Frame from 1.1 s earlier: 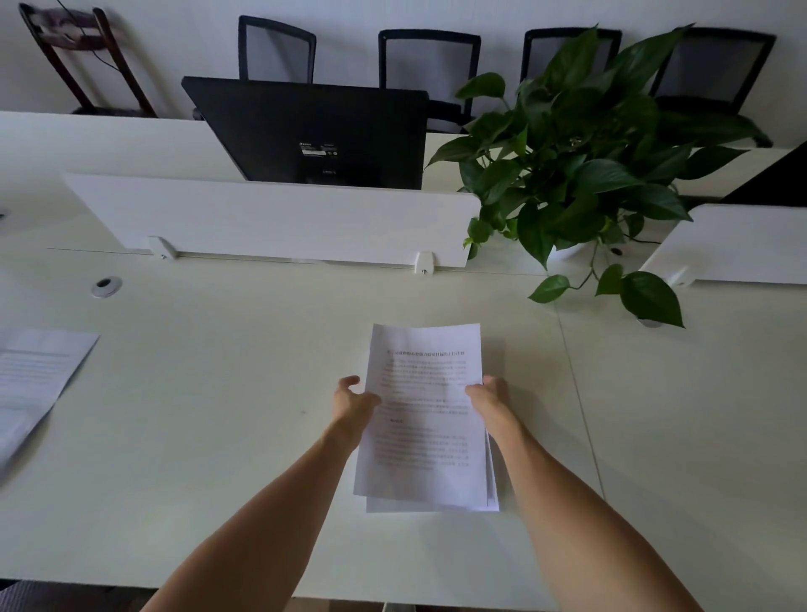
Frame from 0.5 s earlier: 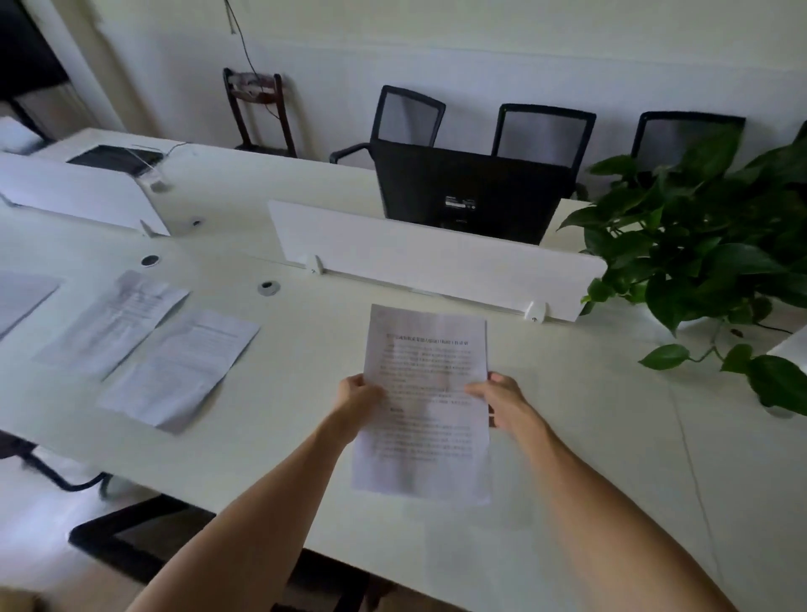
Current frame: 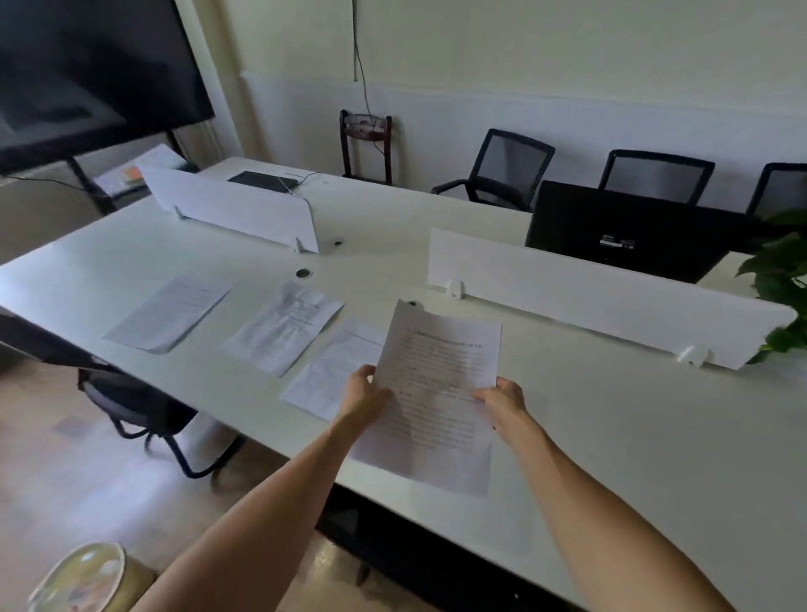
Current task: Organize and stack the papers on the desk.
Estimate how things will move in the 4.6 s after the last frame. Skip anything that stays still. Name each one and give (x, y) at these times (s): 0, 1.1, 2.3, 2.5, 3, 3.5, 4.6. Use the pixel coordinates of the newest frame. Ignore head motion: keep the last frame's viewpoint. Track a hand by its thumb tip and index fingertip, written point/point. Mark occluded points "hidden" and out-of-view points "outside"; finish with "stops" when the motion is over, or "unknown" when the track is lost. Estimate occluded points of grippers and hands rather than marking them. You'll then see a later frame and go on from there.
stack of printed papers: (432, 397) (348, 363) (287, 317) (283, 319) (267, 310) (212, 313) (172, 304)
left hand: (389, 393)/(385, 377) (313, 367)/(315, 359) (260, 315)/(262, 314) (252, 318)/(258, 318) (237, 309)/(247, 298) (168, 297)/(171, 299) (148, 294)/(155, 297)
right hand: (470, 398)/(468, 390) (379, 351)/(384, 358) (314, 319)/(318, 321) (308, 313)/(315, 316) (287, 316)/(292, 313) (251, 325)/(255, 328) (202, 299)/(205, 301)

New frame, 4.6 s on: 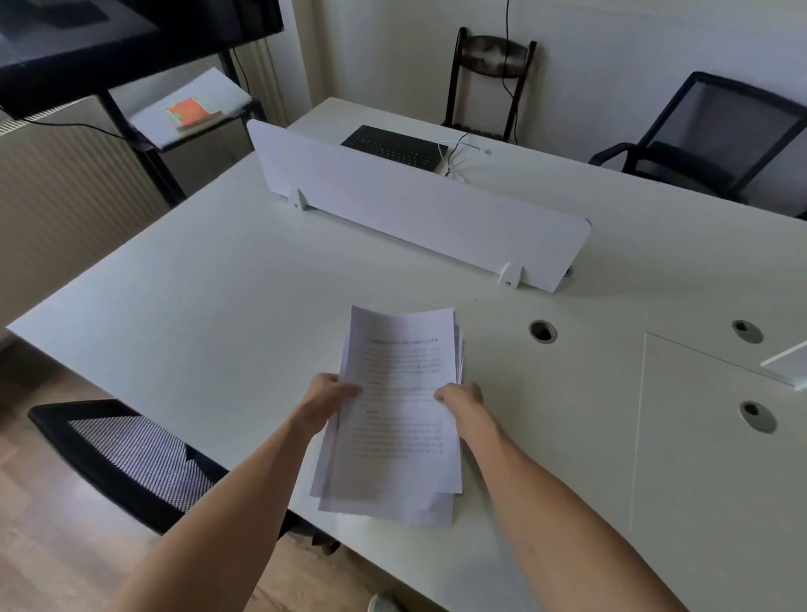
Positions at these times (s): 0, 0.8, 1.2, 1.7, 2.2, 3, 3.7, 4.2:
stack of printed papers: (395, 410) (509, 382) (513, 384) (497, 377) (366, 321) (223, 259) (193, 215) (200, 225)
left hand: (361, 398)/(362, 396) (454, 388)/(452, 386) (461, 398)/(453, 406) (450, 403)/(456, 394) (308, 337)/(321, 323) (162, 255)/(171, 240) (154, 206)/(168, 194) (175, 222)/(176, 207)
right hand: (437, 399)/(439, 400) (562, 397)/(561, 387) (561, 410)/(557, 392) (548, 401)/(542, 385) (419, 321)/(416, 305) (281, 255)/(282, 242) (230, 220)/(239, 200) (224, 230)/(239, 220)

